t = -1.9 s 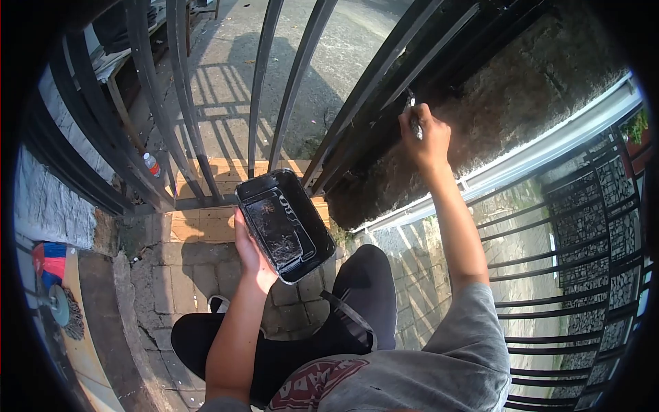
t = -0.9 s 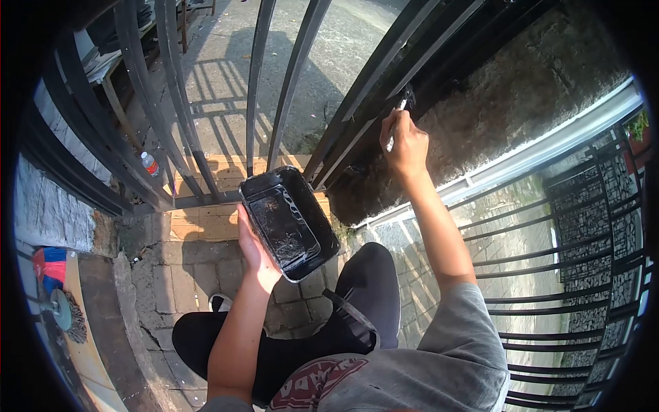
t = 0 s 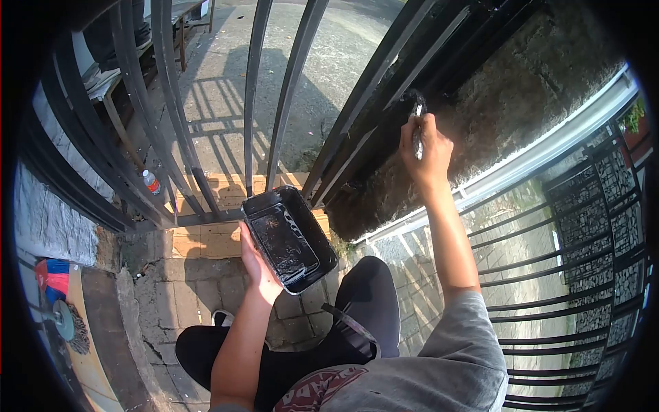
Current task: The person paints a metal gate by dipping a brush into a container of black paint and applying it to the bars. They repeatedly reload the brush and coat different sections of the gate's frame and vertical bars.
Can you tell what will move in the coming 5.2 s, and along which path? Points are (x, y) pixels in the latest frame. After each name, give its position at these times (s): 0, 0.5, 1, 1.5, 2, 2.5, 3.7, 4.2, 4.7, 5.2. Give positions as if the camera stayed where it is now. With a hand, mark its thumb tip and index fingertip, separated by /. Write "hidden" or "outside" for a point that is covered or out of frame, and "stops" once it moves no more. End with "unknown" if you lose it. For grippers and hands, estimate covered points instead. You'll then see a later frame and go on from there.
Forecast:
black rectangular paint container: (289, 239) (292, 239) (307, 228) (308, 220) (307, 217) (304, 207) (291, 201) (301, 216) (300, 216) (294, 208)
paintbrush with paint-stained handle: (418, 124) (408, 123) (405, 134) (381, 164) (323, 212) (324, 209) (376, 158) (396, 149) (368, 176) (371, 165)
left hand: (241, 221)/(273, 205) (246, 219)/(279, 203) (262, 199)/(301, 191) (286, 188)/(317, 194) (291, 183)/(321, 197) (287, 170)/(319, 182) (272, 168)/(302, 176) (286, 182)/(311, 192) (288, 182)/(313, 194) (276, 174)/(306, 184)
right hand: (406, 125)/(415, 123) (402, 128)/(413, 126) (397, 133)/(407, 134) (380, 155)/(376, 166) (327, 216)/(326, 211) (328, 219)/(327, 204) (380, 159)/(381, 151) (393, 154)/(395, 145) (366, 184)/(368, 172) (371, 166)/(375, 160)

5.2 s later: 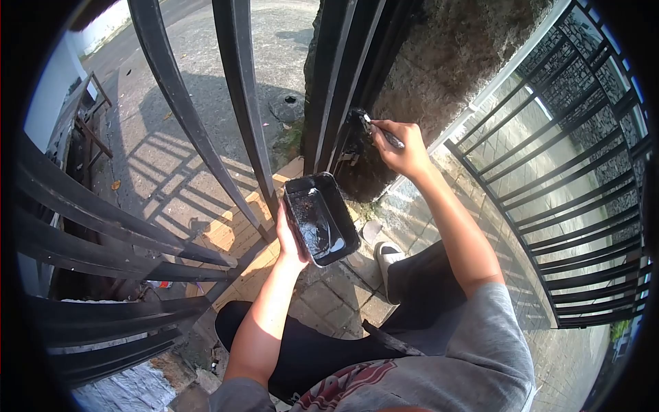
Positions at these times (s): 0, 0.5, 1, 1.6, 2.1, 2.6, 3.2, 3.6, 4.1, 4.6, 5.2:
black rectangular paint container: (321, 218) (322, 221) (326, 225) (320, 223) (324, 220) (340, 222) (330, 232) (329, 232) (333, 234) (336, 234) (318, 240)
paintbrush with paint-stained handle: (375, 128) (412, 75) (405, 62) (433, 23) outside outside outside (426, 17) (391, 99) (366, 142) (362, 143)
left hand: (280, 197)/(316, 186) (282, 198)/(317, 189) (284, 201)/(320, 193) (278, 201)/(313, 193) (283, 199)/(320, 190) (298, 197)/(343, 191) (294, 212)/(326, 206) (294, 213)/(327, 208) (298, 211)/(339, 207) (301, 211)/(338, 204) (283, 222)/(310, 212)
right hand: (376, 129)/(374, 120) (410, 77)/(408, 70) (396, 71)/(398, 64) (429, 26)/(429, 15) outside outside outside (421, 9)/(419, 17) (389, 102)/(389, 99) (367, 147)/(363, 141) (360, 144)/(362, 137)

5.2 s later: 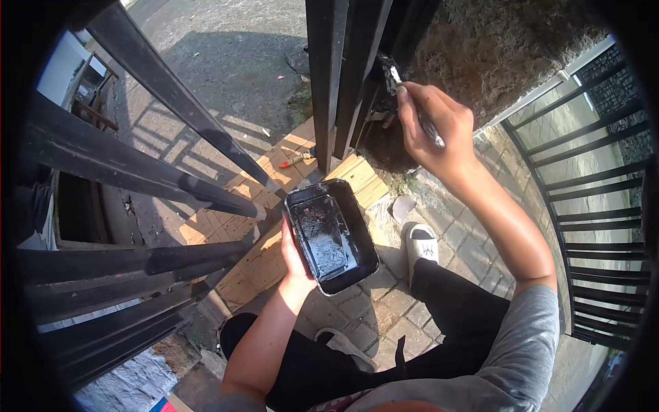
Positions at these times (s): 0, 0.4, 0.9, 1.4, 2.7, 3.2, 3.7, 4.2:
black rectangular paint container: (331, 236) (332, 237) (319, 234) (317, 230) (322, 234) (313, 236) (320, 233) (319, 230)
paintbrush with paint-stained handle: (406, 98) (411, 92) (403, 97) (393, 113) (391, 115) (377, 126) (381, 134) (386, 122)
left hand: (283, 210)/(322, 195) (281, 207)/(322, 193) (272, 208)/(312, 197) (269, 207)/(305, 194) (279, 207)/(314, 197) (266, 211)/(301, 198) (275, 208)/(313, 197) (275, 207)/(313, 196)
right hand: (401, 100)/(405, 88) (411, 98)/(404, 80) (403, 106)/(398, 87) (389, 118)/(384, 105) (393, 130)/(392, 120) (381, 133)/(385, 130) (387, 150)/(382, 138) (389, 139)/(386, 124)

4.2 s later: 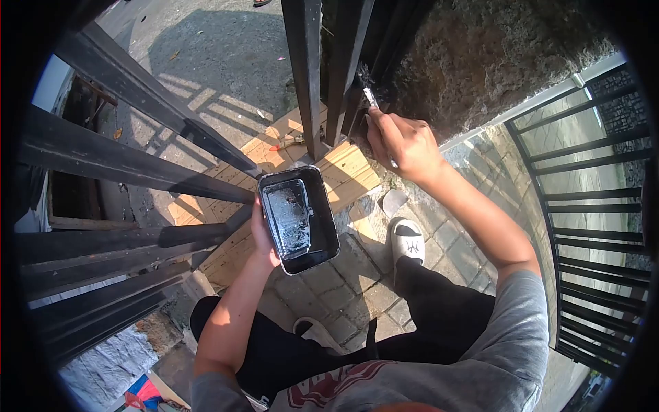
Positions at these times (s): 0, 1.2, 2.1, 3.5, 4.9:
black rectangular paint container: (299, 219) hidden (301, 206) (305, 199) (300, 208)
paintbrush with paint-stained handle: (375, 110) (367, 135) (367, 124) (393, 166) (362, 117)
right hand: (376, 128)/(374, 113) (372, 160)/(366, 137) (373, 154)/(370, 129) (414, 168)/(407, 165) (364, 140)/(358, 116)

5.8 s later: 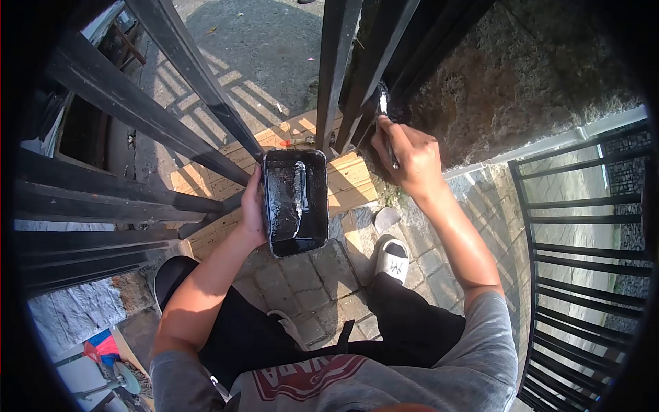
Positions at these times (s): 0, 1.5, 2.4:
paintbrush with paint-stained handle: (385, 121) (387, 134) (373, 140)
right hand: (383, 138)/(382, 120) (384, 161)/(382, 156) (374, 161)/(371, 157)

